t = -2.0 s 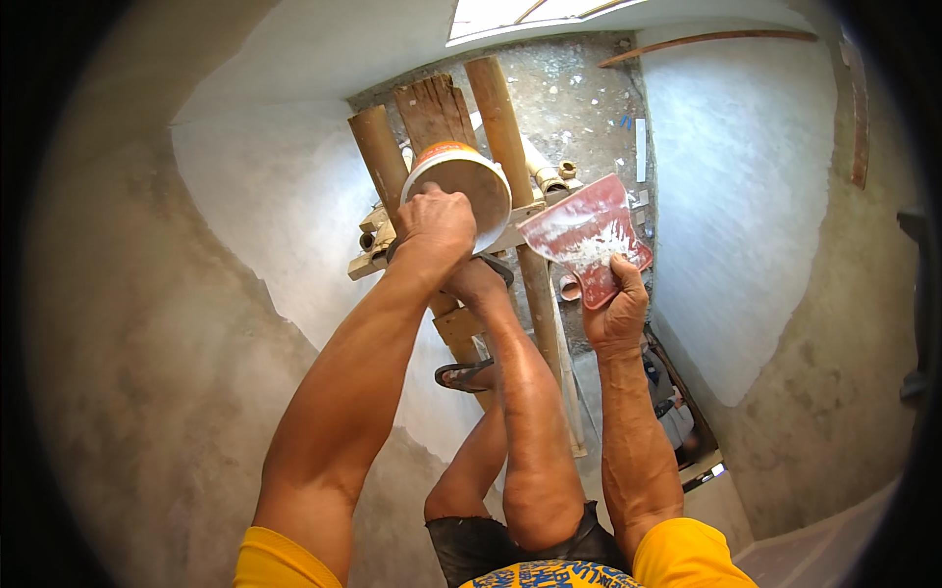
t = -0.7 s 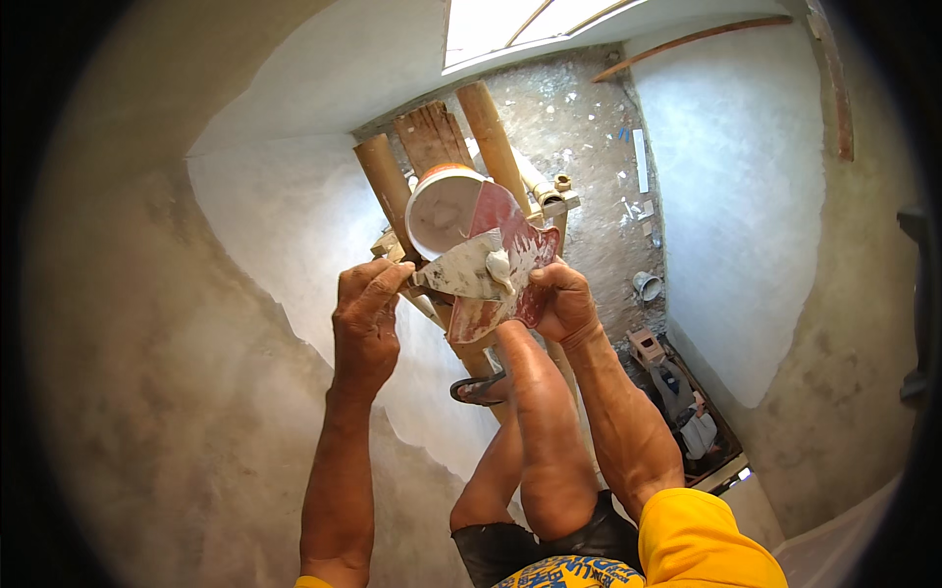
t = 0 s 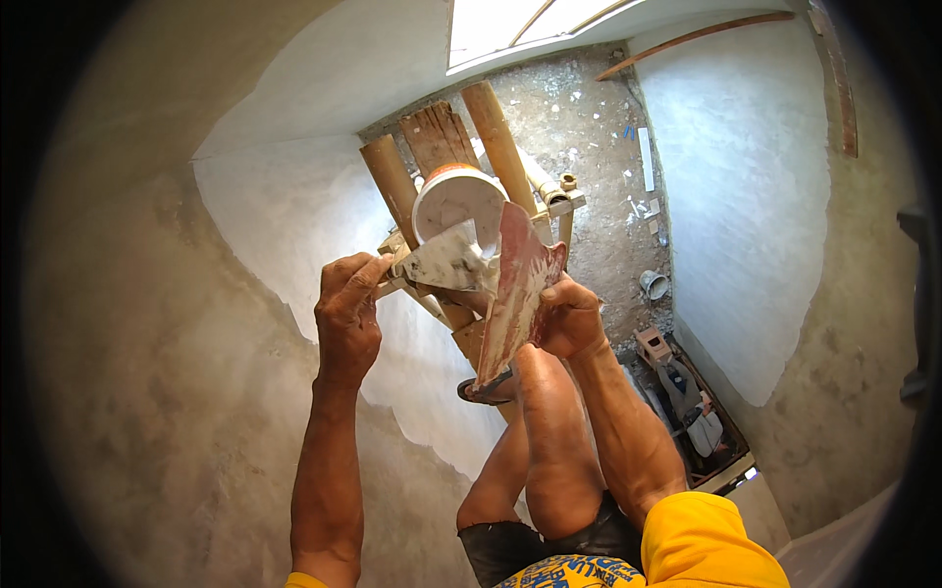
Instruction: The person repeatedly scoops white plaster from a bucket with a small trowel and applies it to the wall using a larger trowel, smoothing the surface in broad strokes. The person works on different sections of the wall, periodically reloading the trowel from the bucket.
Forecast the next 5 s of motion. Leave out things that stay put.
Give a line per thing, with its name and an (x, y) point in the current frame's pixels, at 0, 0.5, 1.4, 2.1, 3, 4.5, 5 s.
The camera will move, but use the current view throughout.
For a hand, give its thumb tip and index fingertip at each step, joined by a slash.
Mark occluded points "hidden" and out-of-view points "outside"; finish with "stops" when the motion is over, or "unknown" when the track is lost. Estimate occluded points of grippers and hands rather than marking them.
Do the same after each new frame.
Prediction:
wide red plastic plaster spreader: (518, 287) (498, 306) (506, 273) (558, 258) (561, 236) (549, 80) (502, 182)
small metal trowel with wooden handle: (434, 263) (397, 250) (458, 269) (398, 273) (440, 236) (389, 249) (420, 261)
left hand: (372, 292)/(391, 262) (391, 301)/(381, 274) (433, 302)/(431, 276) (409, 328)/(400, 310) (423, 276)/(415, 257) (373, 298)/(371, 272) (410, 318)/(404, 298)
right hand: (554, 294)/(512, 265) (537, 322)/(504, 291) (543, 289)/(507, 259) (591, 280)/(561, 249) (584, 232)/(576, 217) (583, 102)/(579, 85) (544, 211)/(542, 184)

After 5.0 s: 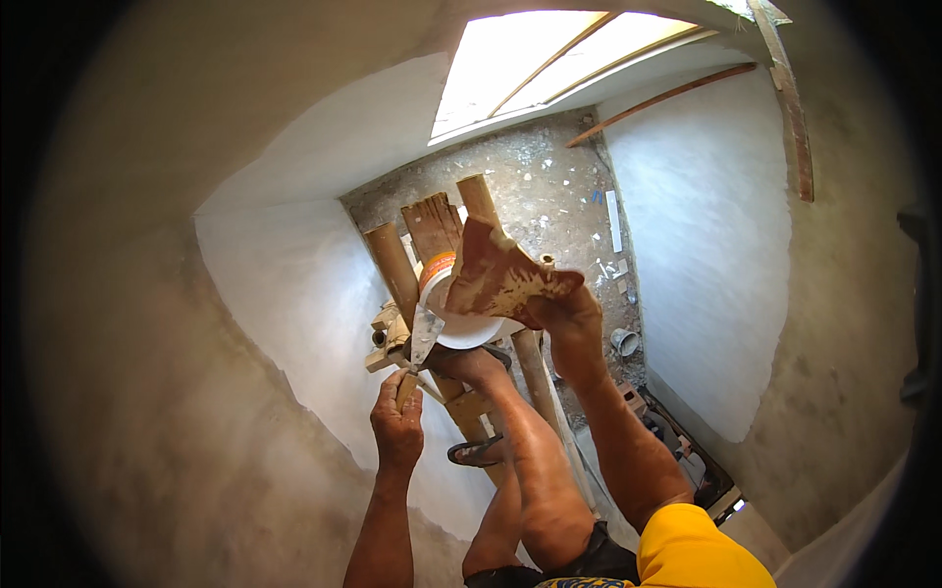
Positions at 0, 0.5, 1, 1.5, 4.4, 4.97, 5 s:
wide red plastic plaster spreader: (500, 279) (487, 320) (533, 295) (533, 301) (68, 392) hidden hidden
small metal trowel with wooden handle: (422, 341) (450, 326) (446, 331) (456, 307) hidden hidden hidden
left hand: (415, 391)/(409, 373) (446, 356)/(441, 344) (443, 359)/(434, 346) (460, 326)/(447, 319) unknown
right hand: (535, 303)/(532, 281) (527, 347)/(519, 332) (558, 323)/(556, 304) (560, 328)/(558, 305) (67, 400)/(63, 375) unknown

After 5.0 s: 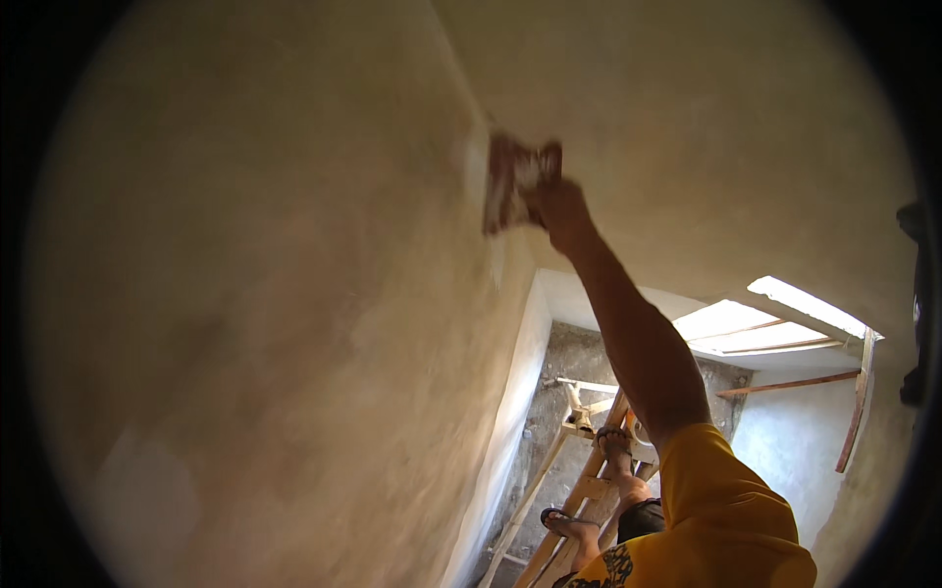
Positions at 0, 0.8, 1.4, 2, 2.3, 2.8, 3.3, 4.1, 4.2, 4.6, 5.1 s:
wide red plastic plaster spreader: (515, 179) (500, 211) (351, 18) (469, 152) outside outside (559, 506) (609, 480) (597, 474) (570, 487) (579, 496)
right hand: (520, 192)/(525, 186) (501, 214)/(507, 208) (400, 98)/(385, 61) (473, 154)/(478, 155) outside outside (562, 516)/(553, 510) (615, 507)/(607, 501) (628, 504)/(621, 496) (644, 440)/(646, 432) (661, 437)/(662, 436)

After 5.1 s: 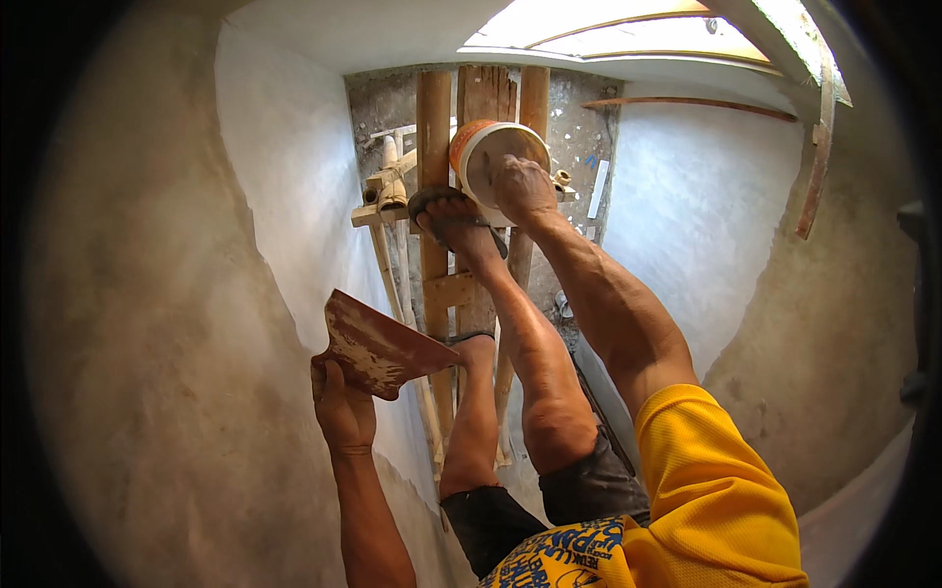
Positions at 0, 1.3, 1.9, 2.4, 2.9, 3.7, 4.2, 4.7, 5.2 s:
wide red plastic plaster spreader: (377, 350) (386, 357) (382, 353) (385, 331) (404, 271) (471, 241) (473, 247) (490, 228) (491, 238)
small metal trowel with wooden handle: (490, 171) (501, 177) (487, 165) (495, 169) (533, 196) (535, 264) (547, 231) (564, 229) (542, 246)
left hand: (331, 362)/(331, 349) (350, 372)/(347, 360) (344, 364)/(337, 353) (353, 343)/(348, 323) (376, 279)/(373, 255) (429, 238)/(432, 208) (433, 238)/(437, 207) (452, 227)/(453, 197) (458, 228)/(459, 197)
right hand: (503, 173)/(505, 169) (512, 157)/(511, 154) (496, 172)/(488, 159) (521, 174)/(513, 164) (575, 234)/(561, 208) (567, 269)/(553, 245) (579, 241)/(571, 217) (541, 275)/(531, 244) (534, 269)/(529, 245)

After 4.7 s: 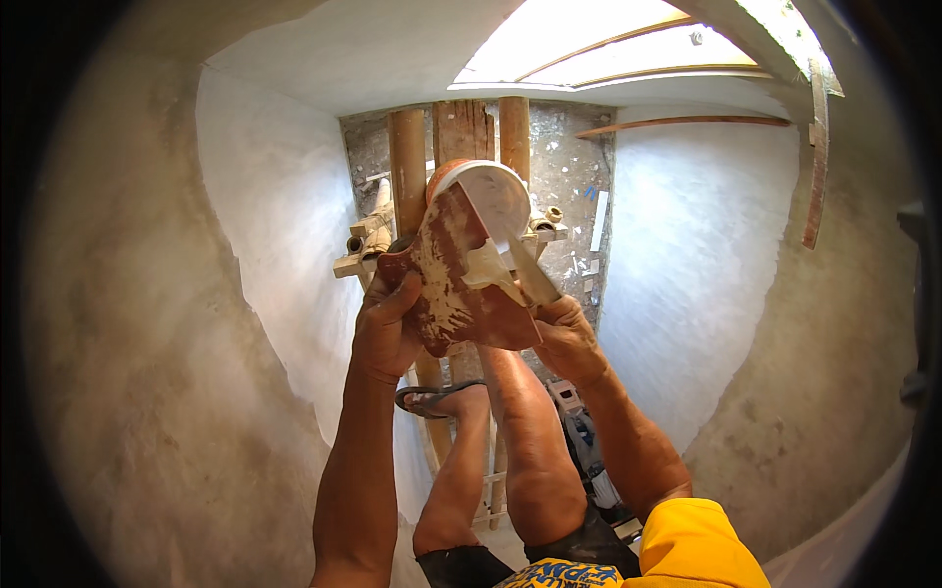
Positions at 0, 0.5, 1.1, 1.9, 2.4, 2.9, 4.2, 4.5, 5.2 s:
wide red plastic plaster spreader: (458, 276) (459, 288) (452, 297) (378, 334) (349, 322) (259, 354) hidden hidden hidden
small metal trowel with wooden handle: (531, 275) (513, 293) (534, 299) (506, 224) (447, 239) (447, 239) hidden hidden hidden
left hand: (415, 278)/(418, 245) (422, 279)/(425, 245) (415, 285)/(420, 251) (334, 338)/(330, 316) (311, 355)/(305, 336) (251, 416)/(243, 392) unknown
right hand: (516, 324)/(505, 291) (513, 316)/(507, 291) (553, 314)/(549, 348) (521, 254)/(524, 230) (486, 282)/(478, 250) (319, 425)/(311, 403) unknown

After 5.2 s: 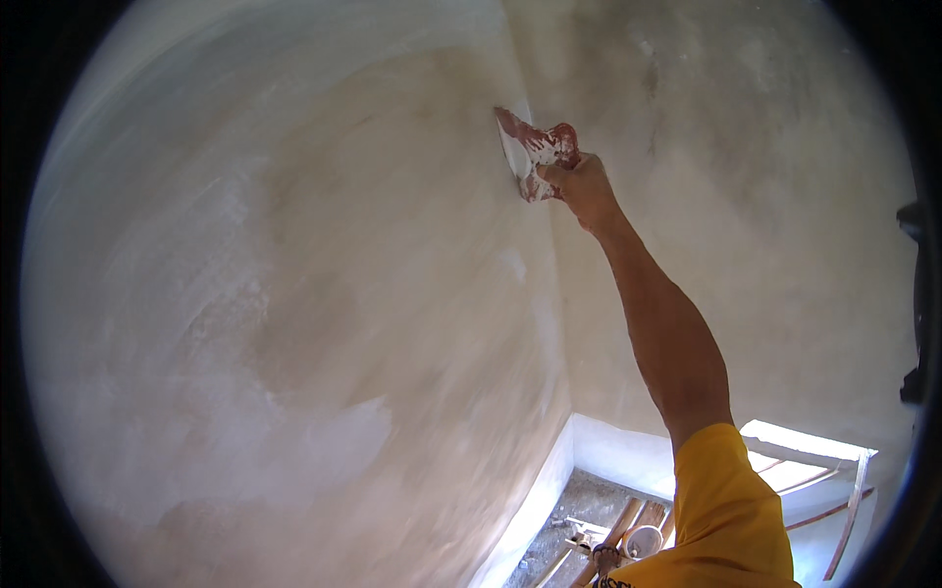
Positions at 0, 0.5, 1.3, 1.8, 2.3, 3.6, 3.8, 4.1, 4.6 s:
wide red plastic plaster spreader: (534, 153) (513, 161) (652, 51) (653, 42) (642, 32) (672, 64) (699, 76) (705, 60) (705, 41)
left hand: outside (206, 460)/(157, 491) (560, 63)/(537, 49) (588, 72)/(584, 61) unknown
right hand: (540, 169)/(543, 173) (538, 195)/(532, 187) (655, 56)/(654, 56) (654, 47)/(654, 47) (642, 35)/(642, 34) (677, 72)/(674, 68) (700, 75)/(701, 76) (705, 58)/(708, 59) (704, 46)/(706, 48)

